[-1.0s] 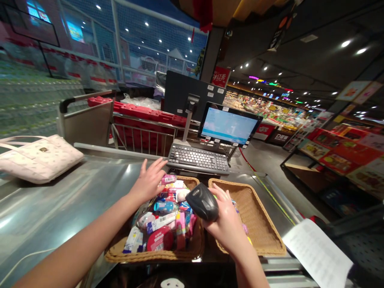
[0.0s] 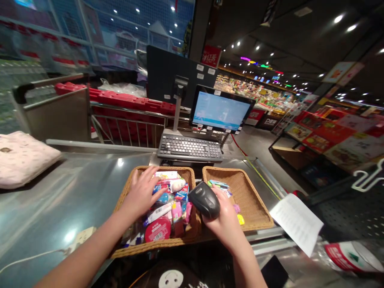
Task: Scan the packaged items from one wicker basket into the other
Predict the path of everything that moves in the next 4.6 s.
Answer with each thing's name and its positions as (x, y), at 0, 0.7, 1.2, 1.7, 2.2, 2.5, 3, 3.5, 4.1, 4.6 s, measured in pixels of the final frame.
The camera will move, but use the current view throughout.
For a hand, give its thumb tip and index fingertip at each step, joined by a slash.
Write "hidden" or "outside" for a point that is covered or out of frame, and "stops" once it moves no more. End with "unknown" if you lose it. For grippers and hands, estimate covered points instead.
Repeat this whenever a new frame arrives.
black handheld barcode scanner: (204, 199) (285, 199) (286, 194) (284, 192) (282, 192) (282, 192) (274, 182) (241, 176) (214, 179) (210, 182)
pink and blue tube pack: hidden (233, 206) (233, 206) (233, 206) (234, 203) (238, 199) (234, 170) (209, 152) (183, 148) (177, 151)
left hand: (164, 188)/(161, 182) (235, 208)/(237, 200) unknown
right hand: (206, 213)/(203, 191) (285, 209)/(287, 193) (284, 202)/(287, 188) (284, 200)/(285, 187) (282, 200)/(282, 187) (281, 199)/(283, 187) (275, 192)/(274, 176) (245, 187)/(239, 171) (221, 193)/(211, 173) (214, 194)/(206, 178)

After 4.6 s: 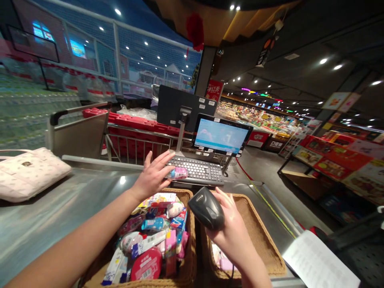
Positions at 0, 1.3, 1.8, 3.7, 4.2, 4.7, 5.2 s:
black handheld barcode scanner: (206, 208) (181, 223) (242, 226) (286, 230) (284, 229) (286, 230) (291, 215)
pink and blue tube pack: (178, 172) (142, 206) (135, 206) stops
pink and cream correction tape: hidden hidden hidden hidden hidden (237, 226) (244, 195)
left hand: (170, 177)/(175, 170) (134, 209)/(137, 204) (193, 204)/(194, 198) unknown
right hand: (210, 222)/(202, 203) (184, 241)/(177, 222) (243, 240)/(242, 218) (286, 244)/(285, 223) (285, 244)/(285, 222) (288, 245)/(285, 223) (289, 226)/(290, 206)

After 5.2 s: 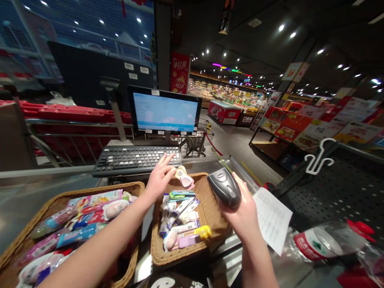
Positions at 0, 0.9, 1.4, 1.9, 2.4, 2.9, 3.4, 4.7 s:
black handheld barcode scanner: (224, 187) (126, 204) (94, 220) (95, 223) (98, 225) (115, 225) (134, 220) (212, 196)
pink and cream correction tape: (184, 178) (111, 177) (87, 184) (88, 188) (89, 198) (108, 230) (116, 264) (116, 264)
left hand: (176, 169)/(177, 175) (78, 172)/(91, 177) (45, 182)/(64, 184) (46, 187)/(63, 190) (51, 195)/(62, 204) (92, 219)/(92, 231) (105, 245)/(107, 248) (172, 245)/(177, 238)
right hand: (222, 199)/(224, 179) (135, 222)/(121, 200) (103, 241)/(84, 218) (101, 245)/(86, 222) (101, 246)/(91, 225) (117, 244)/(108, 223) (137, 237)/(130, 215) (212, 209)/(212, 190)

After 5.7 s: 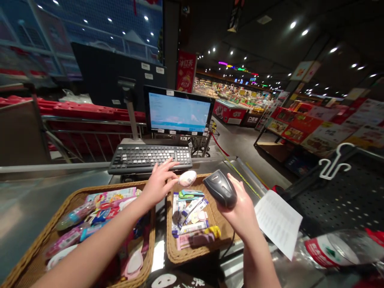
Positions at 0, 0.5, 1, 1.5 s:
black handheld barcode scanner: (220, 189) (179, 185) (146, 194) (136, 200)
white and pink egg-shaped pack: (187, 178) (148, 162) (119, 162) (112, 165)
left hand: (177, 179)/(176, 185) (134, 168)/(138, 172) (102, 168)/(108, 173) (95, 172)/(102, 177)
right hand: (221, 201)/(219, 182) (182, 200)/(174, 180) (152, 212)/(139, 190) (145, 220)/(127, 199)

